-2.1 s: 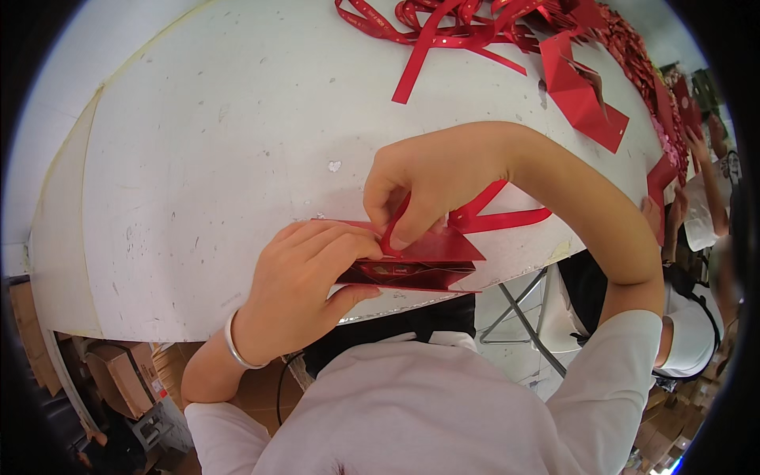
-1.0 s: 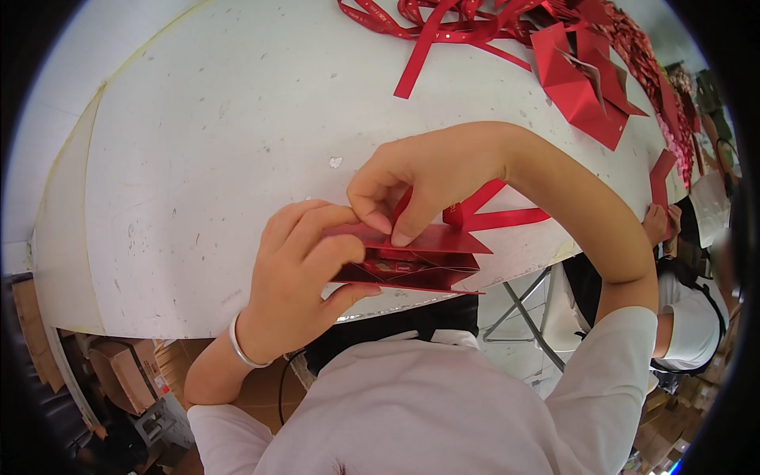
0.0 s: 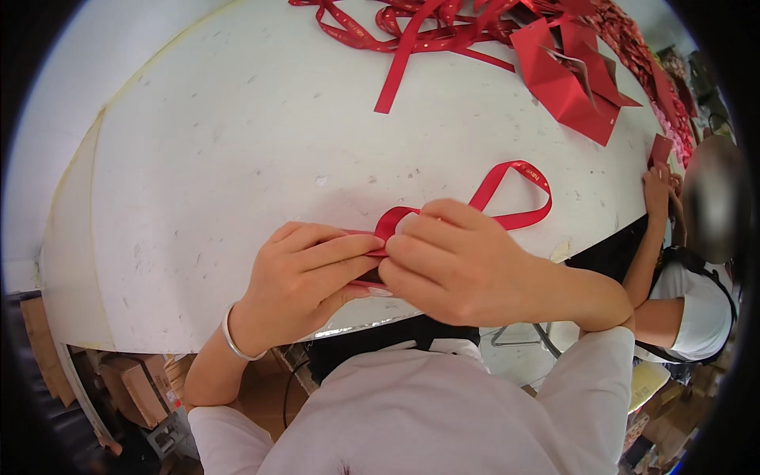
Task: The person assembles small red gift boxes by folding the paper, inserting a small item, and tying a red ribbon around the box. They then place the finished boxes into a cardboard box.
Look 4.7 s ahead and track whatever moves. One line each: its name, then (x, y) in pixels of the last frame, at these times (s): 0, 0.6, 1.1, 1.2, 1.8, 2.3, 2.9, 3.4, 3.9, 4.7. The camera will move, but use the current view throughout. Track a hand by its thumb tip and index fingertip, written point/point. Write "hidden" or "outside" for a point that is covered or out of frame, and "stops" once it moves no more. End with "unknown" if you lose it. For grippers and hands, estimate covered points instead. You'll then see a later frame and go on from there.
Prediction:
red paper gift box: (373, 273) (349, 261) (361, 274) (359, 269) (367, 281) (357, 275) (352, 253) (370, 251) (388, 214) (397, 213)
red printed ribbon: (493, 196) (481, 198) (443, 177) (438, 175) (445, 166) (432, 174) (440, 173) (443, 171) (447, 176) (455, 173)
left hand: (365, 287)/(370, 260) (368, 279)/(367, 242) (375, 299)/(353, 269) (375, 300)/(353, 273) (372, 300)/(337, 285) (371, 300)/(347, 268) (371, 294)/(376, 278) (371, 287)/(378, 275) (373, 265)/(389, 248) (376, 264)/(389, 250)
right hand: (408, 277)/(404, 266) (405, 307)/(404, 302) (401, 284)/(385, 284) (397, 285)/(381, 282) (389, 281)/(377, 275) (385, 285)/(367, 274) (397, 279)/(366, 269) (403, 268)/(373, 253) (424, 264)/(419, 249) (415, 257)/(416, 248)

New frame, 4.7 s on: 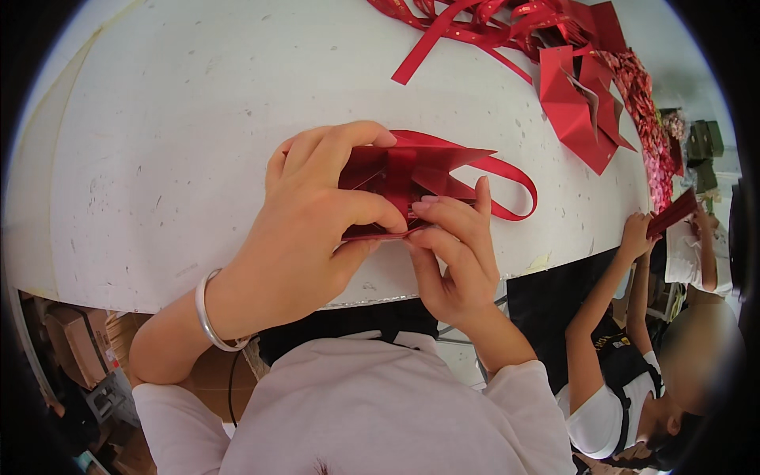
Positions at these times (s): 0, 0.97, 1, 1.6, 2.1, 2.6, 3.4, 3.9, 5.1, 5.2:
red paper gift box: (401, 188) (410, 183) (409, 183) (409, 187) (414, 153) (451, 170) (444, 218) (439, 245) (376, 278) (379, 287)
red printed ribbon: (475, 160) (479, 161) (479, 161) (476, 162) (391, 197) (371, 213) hidden (427, 131) (346, 197) (343, 205)
left hand: (366, 240)/(387, 226) (360, 238)/(379, 227) (360, 238)/(380, 227) (361, 242)/(377, 233) (349, 217)/(376, 167) (347, 247)/(374, 225) (351, 274)/(393, 237) (377, 308)/(374, 292) (376, 233)/(390, 231) (366, 226)/(390, 218)
right hand: (408, 240)/(415, 230) (417, 236)/(421, 226) (417, 238)/(421, 228) (413, 244)/(420, 237) (401, 341)/(404, 339) (550, 248)/(539, 237) unknown

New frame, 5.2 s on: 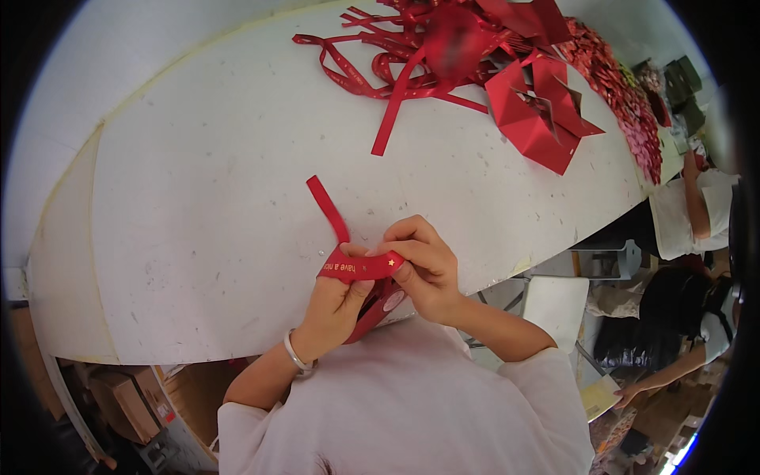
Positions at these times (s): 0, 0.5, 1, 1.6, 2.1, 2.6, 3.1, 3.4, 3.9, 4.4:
red paper gift box: (374, 309) (414, 328) (440, 275) (440, 275) (440, 275) (417, 283) (426, 280) (426, 266) (415, 271) (409, 276)
red printed ribbon: (354, 264) (372, 273) (339, 311) (382, 303) (392, 290) (397, 289) (404, 293) (397, 298) (396, 289) (386, 286)
left hand: (371, 273)/(386, 263) (373, 280)/(389, 278) (390, 302)/(400, 280) (409, 298)/(407, 293) (386, 282)/(387, 280) (373, 293)/(367, 291) (362, 278)/(363, 288) (378, 286)/(381, 296) (347, 282)/(340, 291) (271, 244)/(278, 246)
right hand: (389, 264)/(373, 251) (426, 256)/(399, 255) (370, 326)/(358, 304) (450, 303)/(436, 304) (409, 283)/(398, 280) (457, 289)/(466, 295) (438, 306)/(437, 293) (414, 293)/(419, 297) (429, 281)/(424, 295) (414, 298)/(424, 298)

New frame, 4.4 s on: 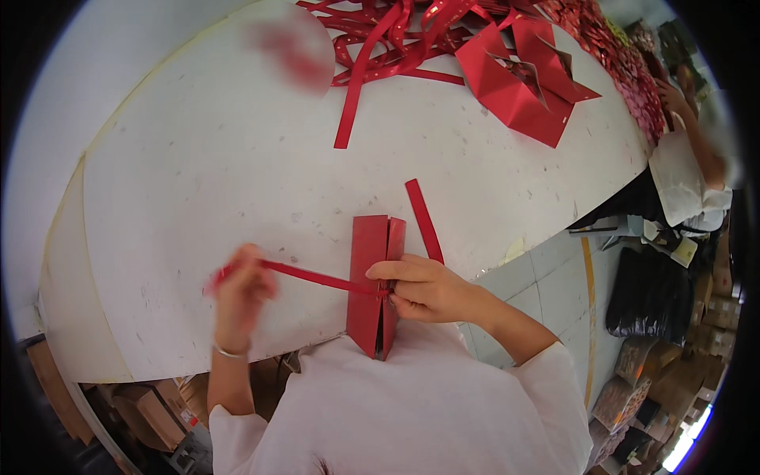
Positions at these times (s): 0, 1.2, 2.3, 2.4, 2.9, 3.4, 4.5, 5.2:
red paper gift box: (374, 285) (314, 256) (286, 254) (281, 257) (282, 257) (282, 254) (298, 266) (327, 266)
red printed ribbon: (362, 289) (320, 246) (311, 270) (303, 269) (293, 260) (310, 263) (308, 238) (329, 248)
left hand: (243, 257)/(251, 258) (319, 243)/(298, 235) (274, 310)/(265, 294) (283, 294)/(261, 270) (273, 279)/(283, 287) (303, 264)/(304, 260) (294, 241)/(297, 231) (314, 261)/(306, 225)
right hand: (393, 299)/(404, 297) (325, 223)/(312, 223) (322, 237)/(319, 228) (319, 239)/(319, 229) (318, 249)/(312, 232) (331, 242)/(318, 233) (336, 241)/(327, 237) (320, 221)/(338, 226)

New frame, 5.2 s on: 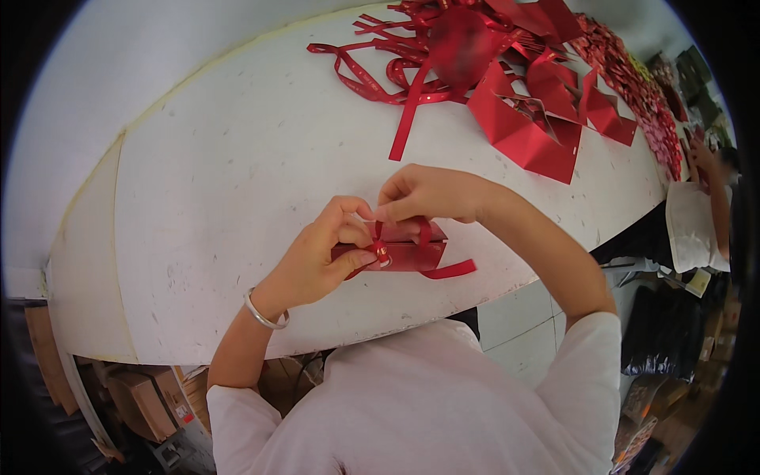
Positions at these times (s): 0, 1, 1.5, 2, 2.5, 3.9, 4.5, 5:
red paper gift box: (392, 248) (370, 242) (382, 250) (393, 253) (425, 293) (394, 240) (371, 257) (364, 261)
red printed ribbon: (382, 243) (371, 250) (377, 246) (383, 263) (435, 301) (388, 286) (380, 282) (368, 275)
left hand: (367, 253)/(366, 218) (371, 245)/(375, 225) (368, 242)/(361, 230) (354, 243)/(358, 237) (412, 274)/(422, 265) (385, 284)/(367, 281) (366, 290)/(369, 296) (355, 279)/(365, 285)
right hand: (377, 217)/(392, 225) (394, 239)/(393, 213) (379, 232)/(379, 230) (381, 238)/(372, 240) (428, 265)/(422, 256) (396, 261)/(395, 254) (393, 266)/(379, 250) (383, 260)/(370, 254)

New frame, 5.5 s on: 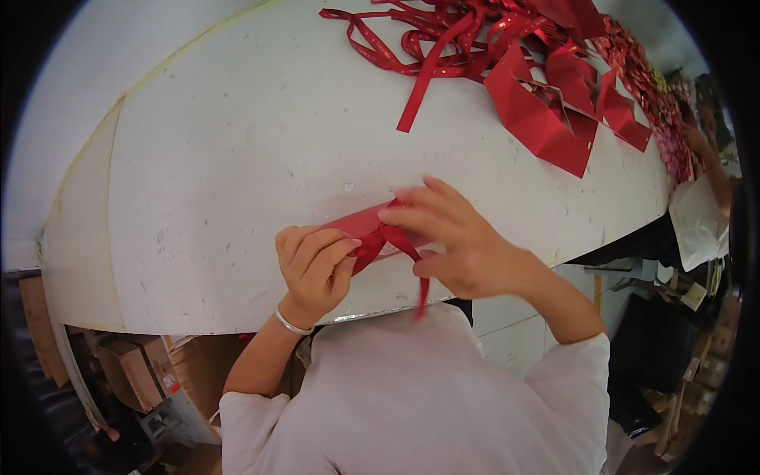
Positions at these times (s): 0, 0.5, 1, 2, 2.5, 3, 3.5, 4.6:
red paper gift box: (366, 232) (373, 225) (389, 222) (389, 228) (375, 239) (384, 220) (366, 222) (341, 199)
red printed ribbon: (382, 240) (385, 231) (377, 253) (397, 224) (363, 225) (386, 221) (375, 237) (350, 253)
left hand: (346, 250)/(354, 245) (348, 246)/(347, 244) (349, 255)/(336, 264) (397, 290)/(376, 201) (355, 265)/(361, 187) (356, 243)/(343, 179) (370, 245)/(361, 200) (303, 234)/(306, 205)
right hand: (432, 252)/(428, 253) (408, 220)/(401, 210) (425, 226)/(433, 228) (394, 264)/(405, 214) (413, 240)/(385, 218) (408, 249)/(391, 214) (412, 216)/(415, 213) (402, 228)/(397, 186)

